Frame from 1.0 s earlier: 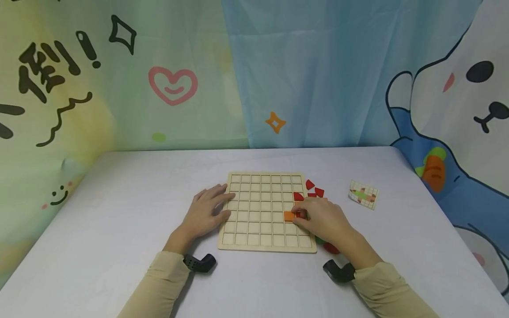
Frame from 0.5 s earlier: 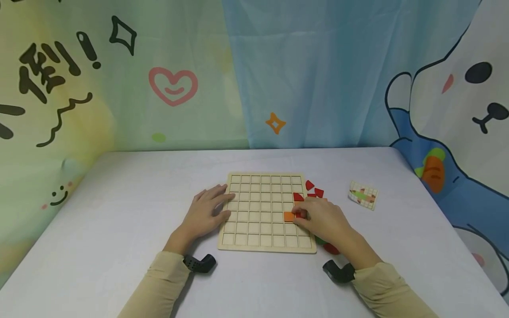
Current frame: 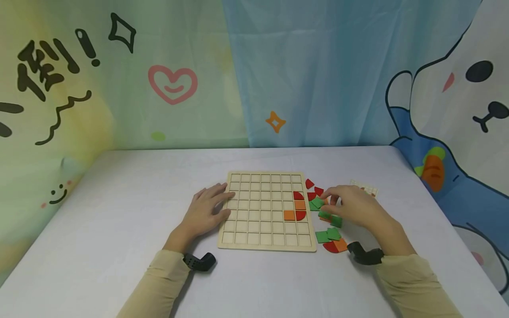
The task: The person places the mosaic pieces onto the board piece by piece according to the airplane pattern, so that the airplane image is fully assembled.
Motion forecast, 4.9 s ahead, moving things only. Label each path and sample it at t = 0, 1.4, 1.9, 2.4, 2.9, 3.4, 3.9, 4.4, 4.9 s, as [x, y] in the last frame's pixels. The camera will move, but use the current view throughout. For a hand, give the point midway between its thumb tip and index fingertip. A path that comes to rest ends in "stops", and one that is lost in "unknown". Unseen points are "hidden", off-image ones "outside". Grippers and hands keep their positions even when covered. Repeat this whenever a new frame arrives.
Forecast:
orange square tile: [324, 219] [324, 219] [324, 215] [326, 215] [326, 214] [325, 211] [300, 204] [291, 203] [289, 205]
green square tile: [324, 215] [336, 206] stops
right hand: [325, 205] [338, 209] [329, 217] [331, 216] [332, 216] [332, 213] [312, 206] [299, 203] [297, 204]

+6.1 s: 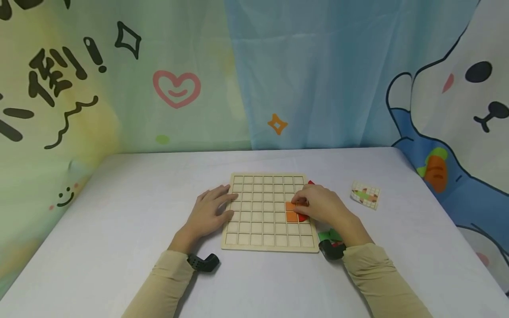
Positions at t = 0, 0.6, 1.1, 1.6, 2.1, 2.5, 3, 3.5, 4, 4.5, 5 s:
green square tile: [319, 204] [319, 204] [319, 204] [319, 207] [318, 215] [318, 216] [318, 216] [319, 216] [319, 216] [321, 214] [311, 206]
right hand: [298, 206] [314, 196] [326, 203] [325, 208] [325, 214] [332, 208] [324, 216] [328, 217] [327, 217] [330, 216] [321, 208]

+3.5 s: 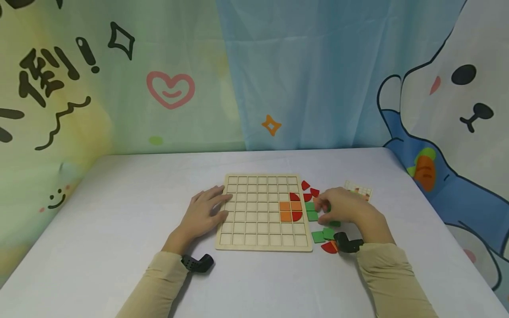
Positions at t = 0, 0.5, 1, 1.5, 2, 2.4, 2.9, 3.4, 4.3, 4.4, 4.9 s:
green square tile: [313, 216] [313, 215] [315, 214] [305, 205] [283, 199] [276, 203] stops
right hand: [321, 216] [320, 216] [324, 215] [314, 207] [291, 201] [285, 203] stops

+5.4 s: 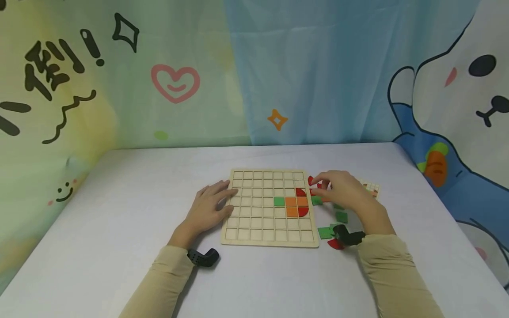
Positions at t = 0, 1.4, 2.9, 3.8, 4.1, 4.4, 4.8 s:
green square tile: [338, 206] [338, 203] [329, 195] [296, 204] [289, 208] [283, 211] [281, 212]
right hand: [317, 189] [343, 202] [334, 198] [303, 204] [296, 208] [292, 211] [289, 213]

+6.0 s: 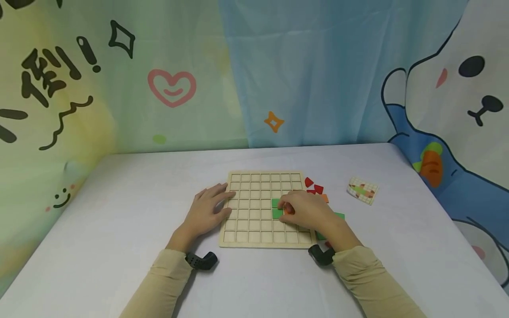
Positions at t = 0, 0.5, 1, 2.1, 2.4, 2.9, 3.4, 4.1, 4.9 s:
green square tile: [333, 230] [333, 230] hidden [322, 217] [319, 215] [318, 213] [320, 211] [304, 199] [271, 203]
right hand: [285, 214] [304, 213] [325, 224] [326, 215] [325, 215] [325, 213] [326, 211] [312, 199] [279, 203]

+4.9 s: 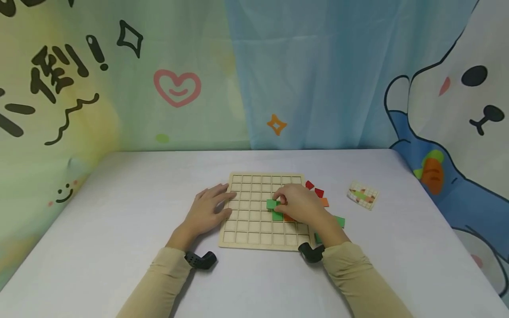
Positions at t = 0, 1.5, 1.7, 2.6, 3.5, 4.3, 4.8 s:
green square tile: [315, 205] [315, 205] [315, 205] [315, 205] [314, 204] [314, 201] [277, 198]
right hand: [280, 205] [274, 205] [274, 205] [311, 196] [320, 204] [321, 202] [284, 198]

